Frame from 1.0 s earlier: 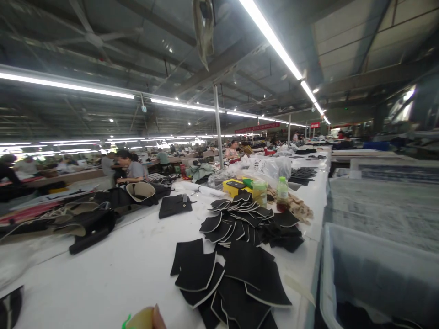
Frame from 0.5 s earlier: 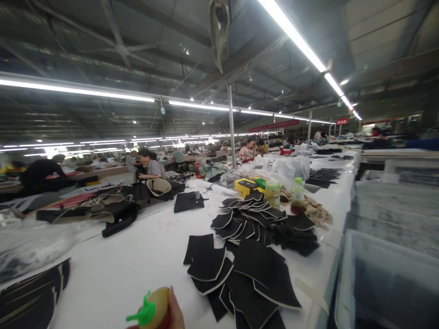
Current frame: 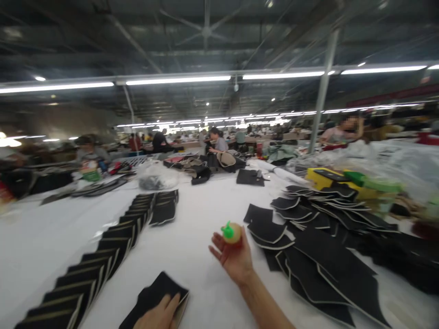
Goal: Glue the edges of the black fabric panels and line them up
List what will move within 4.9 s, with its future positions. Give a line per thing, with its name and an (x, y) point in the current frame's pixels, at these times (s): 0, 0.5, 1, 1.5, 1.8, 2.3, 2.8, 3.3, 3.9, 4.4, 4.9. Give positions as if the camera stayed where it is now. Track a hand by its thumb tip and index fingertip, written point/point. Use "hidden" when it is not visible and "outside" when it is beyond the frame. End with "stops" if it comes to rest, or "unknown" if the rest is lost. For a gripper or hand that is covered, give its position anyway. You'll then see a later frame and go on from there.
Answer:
glue bottle with green nozzle: (232, 233) (226, 257) (211, 281) (205, 281) (202, 282) (202, 282) (204, 282) (207, 285) (201, 302) (200, 308) (208, 291)
left hand: (169, 311)/(181, 291) (172, 303)/(187, 286) (175, 299)/(190, 284) (175, 298)/(190, 284) (175, 300)/(190, 283) (175, 302)/(189, 288) (174, 305)/(188, 286) (175, 304)/(188, 284) (174, 306)/(187, 285) (175, 305)/(187, 285) (175, 302)/(188, 284)
right hand: (242, 222)/(224, 227) (228, 252)/(226, 241) (202, 291)/(216, 259) (196, 293)/(206, 258) (193, 296)/(202, 260) (193, 291)/(203, 260) (195, 290)/(205, 262) (196, 299)/(207, 268) (191, 321)/(202, 281) (194, 323)/(203, 281) (202, 297)/(210, 266)

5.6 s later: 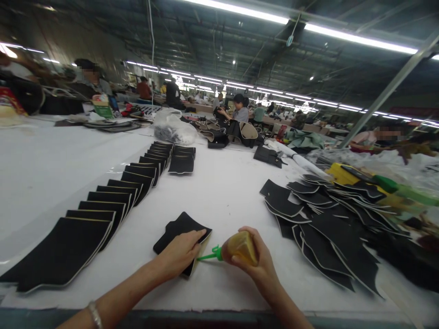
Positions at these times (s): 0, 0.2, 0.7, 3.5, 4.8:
glue bottle with green nozzle: (238, 249) (239, 253) (273, 236) (429, 312) (380, 286)
black fabric panel: (181, 239) (182, 239) (184, 243) (180, 165) (180, 165)
left hand: (201, 242)/(208, 231) (200, 242)/(208, 230) (183, 229)/(182, 218) (231, 239)/(233, 225) unknown
right hand: (233, 257)/(240, 233) (233, 260)/(240, 235) (283, 229)/(270, 224) outside/(384, 275) (423, 313)/(366, 270)

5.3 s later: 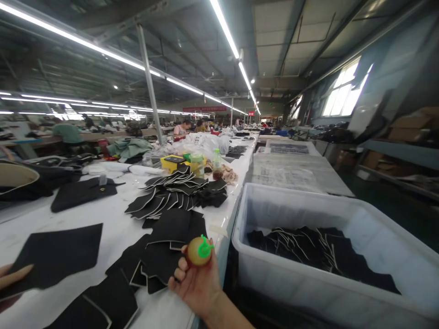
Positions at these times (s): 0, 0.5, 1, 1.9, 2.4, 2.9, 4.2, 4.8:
glue bottle with green nozzle: (199, 250) (191, 256) outside outside outside hidden hidden hidden
right hand: (209, 241)/(185, 250) (198, 243)/(177, 254) outside (111, 302)/outside outside unknown

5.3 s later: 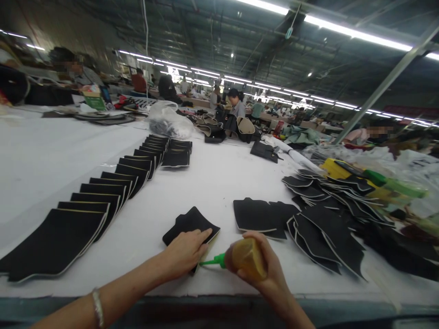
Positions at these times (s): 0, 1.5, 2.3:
glue bottle with green nozzle: (245, 259) (246, 259) (270, 230)
right hand: (238, 269)/(245, 237) (242, 273)/(247, 237) (279, 229)/(267, 219)

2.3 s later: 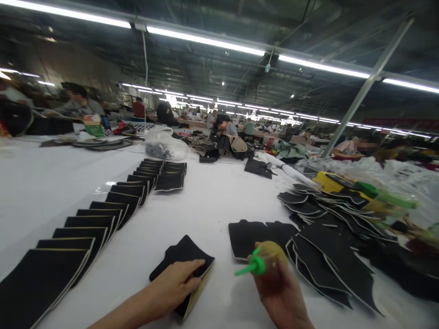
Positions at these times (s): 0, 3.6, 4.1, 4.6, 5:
glue bottle with green nozzle: (268, 260) hidden hidden (295, 235) (271, 252)
black fabric panel: (182, 271) (170, 185) stops
black fabric panel: (249, 238) (249, 238) (249, 238) (175, 266) (172, 270)
left hand: (199, 274)/(207, 261) outside outside/(96, 320) (192, 268)/(191, 268) (188, 271)/(204, 254)

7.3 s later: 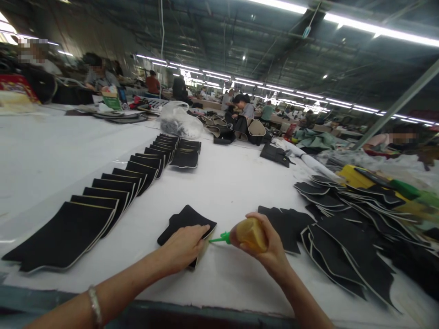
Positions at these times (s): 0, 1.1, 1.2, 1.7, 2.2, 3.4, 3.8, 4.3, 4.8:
glue bottle with green nozzle: (248, 235) (242, 251) (247, 237) (251, 226) (275, 221) (325, 230) (344, 234) (354, 237) (307, 226)
black fabric panel: (187, 231) (186, 232) (187, 231) (186, 232) (189, 234) (184, 159) stops
black fabric panel: (284, 227) (284, 227) (284, 227) (284, 227) (284, 227) (284, 227) (284, 227) (289, 226) (213, 248)
left hand: (203, 238)/(213, 227) (203, 239)/(211, 227) (204, 238)/(211, 227) (204, 236)/(211, 227) (198, 228)/(201, 221) (177, 159)/(177, 161) (237, 199)/(232, 194) (238, 217)/(236, 214) (195, 250)/(196, 228)
right hand: (239, 245)/(247, 219) (239, 263)/(243, 228) (240, 248)/(247, 221) (244, 235)/(253, 212) (288, 213)/(272, 207) unknown

